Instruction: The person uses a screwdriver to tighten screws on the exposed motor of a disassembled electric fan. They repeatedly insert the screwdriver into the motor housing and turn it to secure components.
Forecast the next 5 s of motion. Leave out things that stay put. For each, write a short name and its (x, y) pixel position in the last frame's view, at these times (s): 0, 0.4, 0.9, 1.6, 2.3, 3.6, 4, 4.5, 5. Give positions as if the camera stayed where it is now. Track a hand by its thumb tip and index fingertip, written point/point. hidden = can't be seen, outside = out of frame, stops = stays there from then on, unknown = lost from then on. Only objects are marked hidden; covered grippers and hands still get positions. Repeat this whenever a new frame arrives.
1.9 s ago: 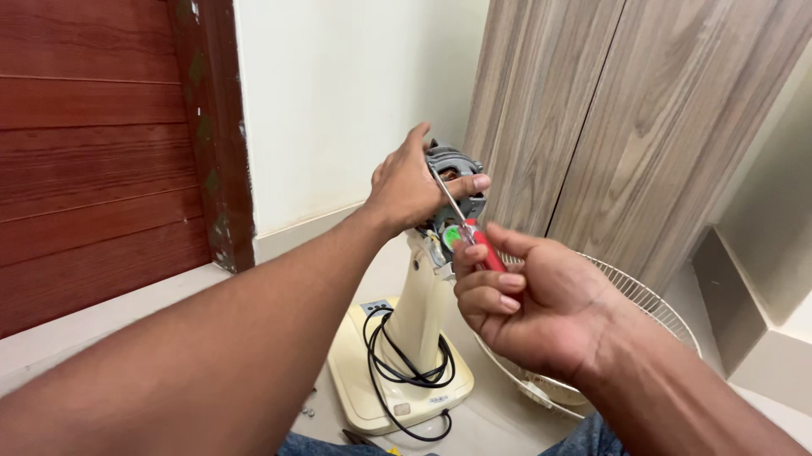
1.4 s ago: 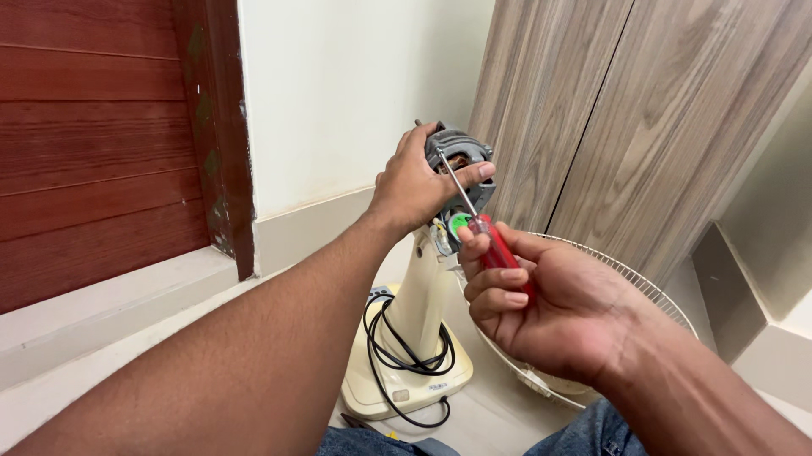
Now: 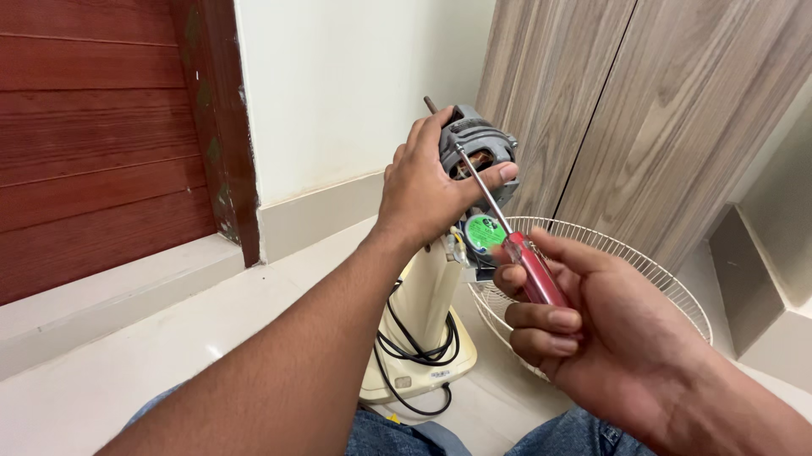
red-handled screwdriver: (518, 246) (522, 253) (521, 252) (524, 258) (523, 265) stops
right hand: (543, 234)/(515, 264) (541, 244)/(507, 270) (544, 235)/(513, 267) (542, 251)/(507, 272) (550, 249)/(526, 285) (546, 259)/(525, 284) (549, 264)/(527, 298) (558, 253)/(527, 294) (552, 261)/(513, 294)

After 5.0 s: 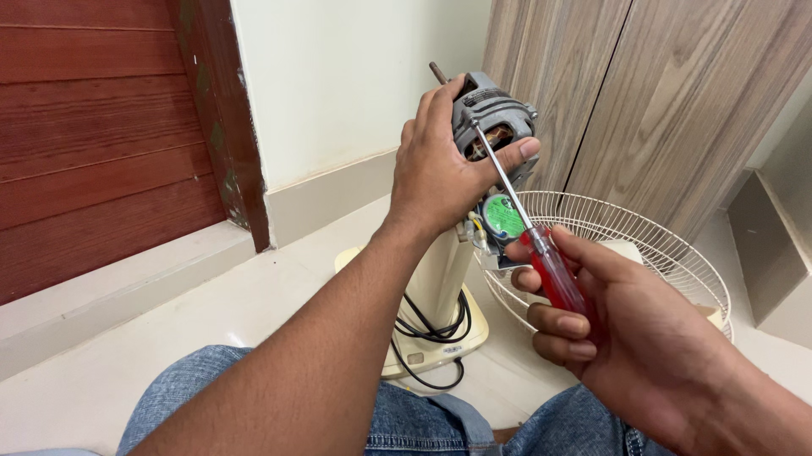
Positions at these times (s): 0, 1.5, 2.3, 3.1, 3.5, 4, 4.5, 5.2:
right hand: (570, 231)/(528, 267) (564, 226)/(540, 261) (561, 224)/(512, 278) (560, 229)/(527, 264) (557, 239)/(542, 277) (561, 231)/(529, 250) (564, 211)/(529, 245) (552, 211)/(520, 245)

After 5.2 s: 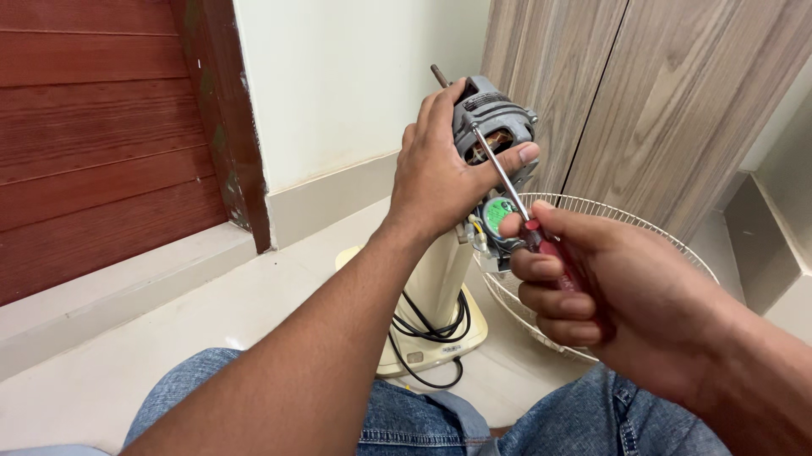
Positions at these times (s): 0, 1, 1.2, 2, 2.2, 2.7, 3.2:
red-handled screwdriver: (533, 231) (530, 231) (529, 231) (524, 219) (505, 243) (510, 273) (534, 250)
cream electric fan with exposed motor: (473, 223) (473, 227) (473, 228) (460, 241) (459, 247) (474, 232) (475, 229)
left hand: (535, 160)/(459, 86) (537, 166)/(462, 84) (535, 165)/(465, 85) (531, 176)/(473, 83) (535, 166)/(465, 86) stops
right hand: (551, 209)/(520, 243) (527, 215)/(519, 261) (530, 201)/(536, 253) (542, 145)/(538, 215) (524, 219)/(451, 237) (491, 261)/(488, 277) (537, 247)/(515, 225)

